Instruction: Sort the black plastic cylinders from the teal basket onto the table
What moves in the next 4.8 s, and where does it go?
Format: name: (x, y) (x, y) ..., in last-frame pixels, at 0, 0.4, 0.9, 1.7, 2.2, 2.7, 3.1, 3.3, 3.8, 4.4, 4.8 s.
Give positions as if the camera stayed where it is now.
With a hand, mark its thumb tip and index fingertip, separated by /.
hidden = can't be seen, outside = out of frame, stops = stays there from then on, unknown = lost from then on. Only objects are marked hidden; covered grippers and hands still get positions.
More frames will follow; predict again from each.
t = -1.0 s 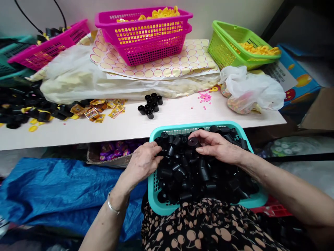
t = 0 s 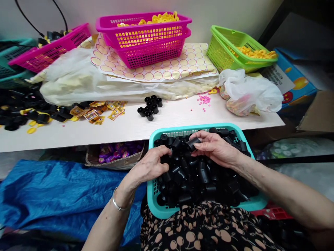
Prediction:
black plastic cylinder: (194, 144) (194, 143) (194, 141) (199, 138) (206, 139) (206, 136) (205, 138) (202, 139) (196, 139) (148, 114) (135, 117)
left hand: (166, 165)/(173, 158) (169, 159)/(171, 156) (181, 148)/(177, 149) (186, 148)/(189, 145) (192, 164)/(198, 157) (200, 145)/(194, 142) (186, 131)/(184, 141) (185, 132)/(183, 142) (193, 138)/(197, 140) (147, 116)/(142, 110) (138, 120)/(137, 119)
right hand: (195, 147)/(192, 140) (195, 148)/(193, 140) (195, 146)/(195, 137) (200, 143)/(201, 134) (205, 146)/(206, 136) (205, 141)/(203, 133) (202, 145)/(202, 135) (200, 147)/(199, 137) (194, 148)/(194, 140) (186, 138)/(186, 130) (191, 143)/(189, 145)

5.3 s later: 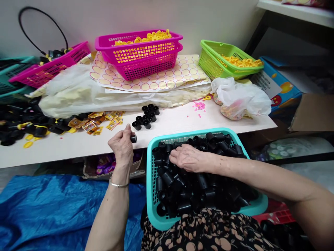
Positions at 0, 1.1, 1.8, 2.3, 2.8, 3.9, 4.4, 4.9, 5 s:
black plastic cylinder: hidden (188, 136) (190, 144) (191, 145) (192, 144) (197, 141) (203, 141) (198, 145) (197, 145)
short black plastic cap: (134, 138) (171, 143) (177, 144) (156, 144) (177, 151) (175, 151) (188, 148) (182, 144) (182, 144)
left hand: (129, 126)/(133, 132) (173, 138)/(173, 136) (174, 135)/(170, 143) (154, 133)/(155, 135) (190, 161)/(182, 149) (179, 158)/(181, 145) (193, 155)/(193, 151) (186, 147)/(182, 143) (186, 147)/(183, 143)
right hand: (179, 162)/(176, 162) (191, 139)/(190, 132) (189, 153)/(190, 143) (190, 152)/(191, 142) (190, 154)/(192, 140) (195, 149)/(197, 141) (200, 148)/(202, 139) (199, 152)/(197, 144) (199, 152)/(196, 144)

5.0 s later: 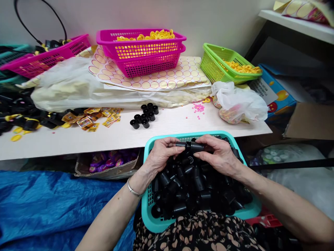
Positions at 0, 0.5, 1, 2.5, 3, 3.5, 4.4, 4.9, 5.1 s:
black plastic cylinder: (196, 147) (183, 144) (134, 131) (141, 127) stops
left hand: (185, 148)/(182, 144) (193, 146)/(194, 142) (141, 132)/(134, 129) (166, 153)/(171, 153) (166, 152)/(170, 153) (170, 154)/(168, 148) (155, 144)/(152, 142) (160, 152)/(152, 132) (173, 161)/(168, 146)
right hand: (197, 154)/(196, 146) (184, 157)/(184, 144) (192, 152)/(190, 153) (191, 152)/(186, 147) (193, 163)/(193, 159) (189, 149)/(187, 149) (167, 149)/(163, 149) (176, 152)/(174, 146) (185, 156)/(181, 144)

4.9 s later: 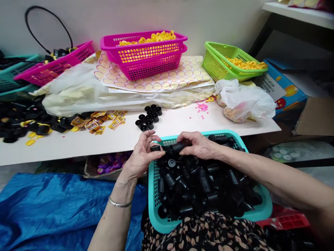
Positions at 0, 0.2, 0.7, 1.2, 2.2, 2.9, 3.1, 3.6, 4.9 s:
black plastic cylinder: hidden hidden hidden hidden (202, 152) (192, 160) (190, 154) (170, 122) (167, 122)
left hand: (164, 154)/(156, 133) (178, 162)/(172, 147) (177, 162)/(177, 150) (189, 171)/(195, 157) (189, 159)/(184, 150) (189, 158)/(183, 153) (189, 152)/(186, 149) (187, 162)/(186, 162) (192, 174)/(195, 173)
right hand: (180, 153)/(178, 147) (190, 157)/(185, 144) (211, 153)/(203, 144) (212, 180)/(207, 180) (205, 160)/(205, 144) (197, 167)/(193, 156) (188, 166)/(184, 150) (169, 126)/(170, 124) (209, 161)/(201, 156)

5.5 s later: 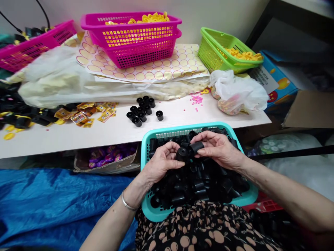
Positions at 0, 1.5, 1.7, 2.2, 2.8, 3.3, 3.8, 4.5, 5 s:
black plastic cylinder: (197, 147) (217, 137) (237, 130) (241, 140) (237, 139) (230, 148) (217, 150) (194, 136) (124, 130)
left hand: (185, 165)/(182, 150) (179, 158)/(181, 158) (194, 159)/(192, 159) (194, 166)/(207, 164) (204, 162)/(207, 161) (208, 164)/(205, 161) (202, 158)/(200, 154) (198, 141)/(198, 134) (131, 128)/(122, 127)
right hand: (200, 153)/(196, 142) (217, 146)/(215, 136) (235, 138)/(237, 127) (237, 145)/(239, 137) (233, 143)/(237, 134) (230, 157)/(230, 144) (217, 156)/(214, 146) (198, 142)/(195, 136) (204, 142)/(199, 142)

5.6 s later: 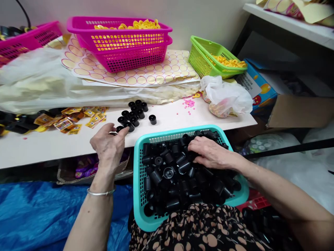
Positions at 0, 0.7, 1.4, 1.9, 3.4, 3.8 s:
black plastic cylinder: hidden (213, 145) (196, 146) (203, 141) (192, 145) (192, 144)
left hand: (128, 127)/(120, 128) (190, 148)/(192, 148) (196, 151)/(199, 147) (193, 146)/(197, 138) (183, 133)/(178, 144) (183, 134)/(177, 143)
right hand: (196, 160)/(191, 156) (214, 151)/(210, 143) (203, 152)/(195, 143) (201, 148)/(197, 139) (191, 151)/(190, 144) (191, 150)/(190, 145)

